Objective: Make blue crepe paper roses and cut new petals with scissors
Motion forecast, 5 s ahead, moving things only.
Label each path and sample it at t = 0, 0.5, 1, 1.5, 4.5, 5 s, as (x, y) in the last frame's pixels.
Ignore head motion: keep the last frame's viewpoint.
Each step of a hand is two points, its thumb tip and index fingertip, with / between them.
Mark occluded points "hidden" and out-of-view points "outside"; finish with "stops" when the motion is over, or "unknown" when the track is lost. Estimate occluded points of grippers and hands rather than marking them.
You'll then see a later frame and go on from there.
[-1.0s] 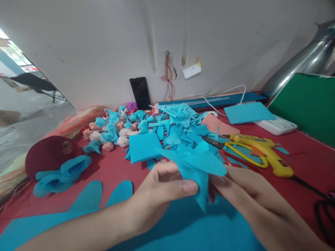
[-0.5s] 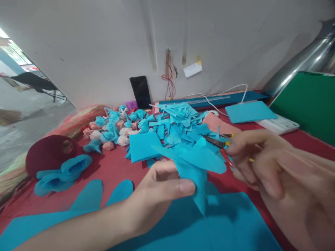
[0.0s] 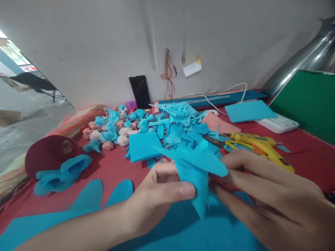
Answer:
blue crepe paper rose: (195, 172) (191, 167) (188, 164) (195, 172) (189, 130) (190, 135)
left hand: (200, 187)/(200, 192) (195, 187)/(198, 164) (186, 181)/(185, 177) (205, 184)/(206, 170) (186, 140)/(178, 144) (188, 141)/(186, 138)

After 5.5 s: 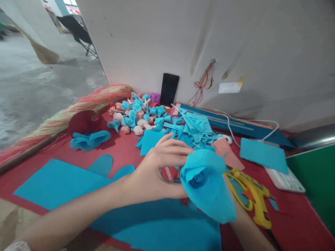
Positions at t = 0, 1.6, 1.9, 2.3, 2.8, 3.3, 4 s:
blue crepe paper rose: (203, 181) (204, 159) (197, 174) (197, 177) (191, 167) (186, 160) (187, 158)
left hand: (200, 190)/(202, 177) (196, 181)/(194, 171) (196, 185)/(196, 177) (200, 191)/(197, 177) (192, 179)/(209, 172) (180, 173)/(197, 180) (188, 166)/(183, 170)
right hand: (180, 173)/(175, 168) (180, 173)/(180, 181) (179, 181)/(177, 181) (178, 180)/(178, 186) (185, 175)/(180, 176) (190, 171)/(193, 186) (192, 164)/(196, 186)

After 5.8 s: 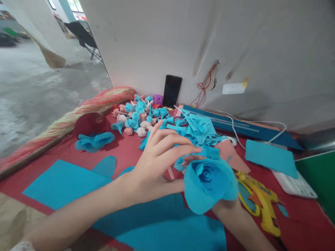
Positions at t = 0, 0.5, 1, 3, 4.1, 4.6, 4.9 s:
blue crepe paper rose: (208, 181) (203, 182) (199, 165) (199, 169) (208, 214) (196, 231) (212, 230)
blue crepe paper petal: (105, 167) (105, 167) (105, 167) (85, 165) (188, 146) (183, 159) (209, 169)
left hand: (197, 173)/(201, 155) (198, 174)/(203, 168) (165, 165)/(162, 166) (87, 154)/(89, 153) (176, 146)/(190, 158) (179, 158)/(202, 162) (182, 161)/(204, 156)

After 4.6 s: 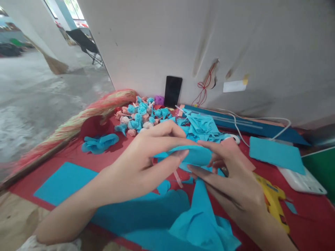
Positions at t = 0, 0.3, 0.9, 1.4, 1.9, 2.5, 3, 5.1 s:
blue crepe paper rose: (203, 224) (218, 222) (223, 209) (222, 211) (222, 212) (218, 218) (214, 223) (221, 188)
blue crepe paper petal: (187, 155) (213, 164) (218, 156) (211, 156) (212, 157) (205, 162) (207, 160) (213, 155)
left hand: (184, 154)/(206, 157) (187, 155)/(208, 150) (207, 190)/(209, 202) (224, 197)/(217, 196) (209, 199)/(197, 203) (210, 202)/(217, 211) (214, 209)/(225, 209) (205, 164)/(232, 180)
right hand: (192, 163)/(195, 144) (221, 173)/(213, 171) (223, 165)/(216, 161) (231, 165)/(221, 172) (230, 167)/(218, 169) (230, 169)/(217, 174) (224, 170)/(211, 176) (192, 172)/(186, 166)

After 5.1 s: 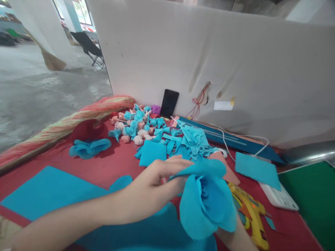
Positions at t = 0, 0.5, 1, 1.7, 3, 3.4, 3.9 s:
blue crepe paper rose: (207, 201) (203, 200) (203, 195) (191, 164) (193, 161) (203, 163) (206, 167)
blue crepe paper petal: (202, 169) (204, 170) (208, 167) (197, 143) (195, 142) (202, 142) (195, 160)
left hand: (194, 177)/(216, 192) (188, 186)/(201, 184) (222, 212)/(225, 184) (198, 180)/(199, 175) (199, 177)/(202, 185) (191, 184)/(205, 165) (199, 181)/(212, 194)
right hand: (182, 184)/(176, 177) (201, 169)/(190, 176) (216, 169)/(197, 191) (188, 183)/(190, 195) (185, 182)/(190, 194) (197, 176)/(199, 196) (202, 182)/(196, 202)

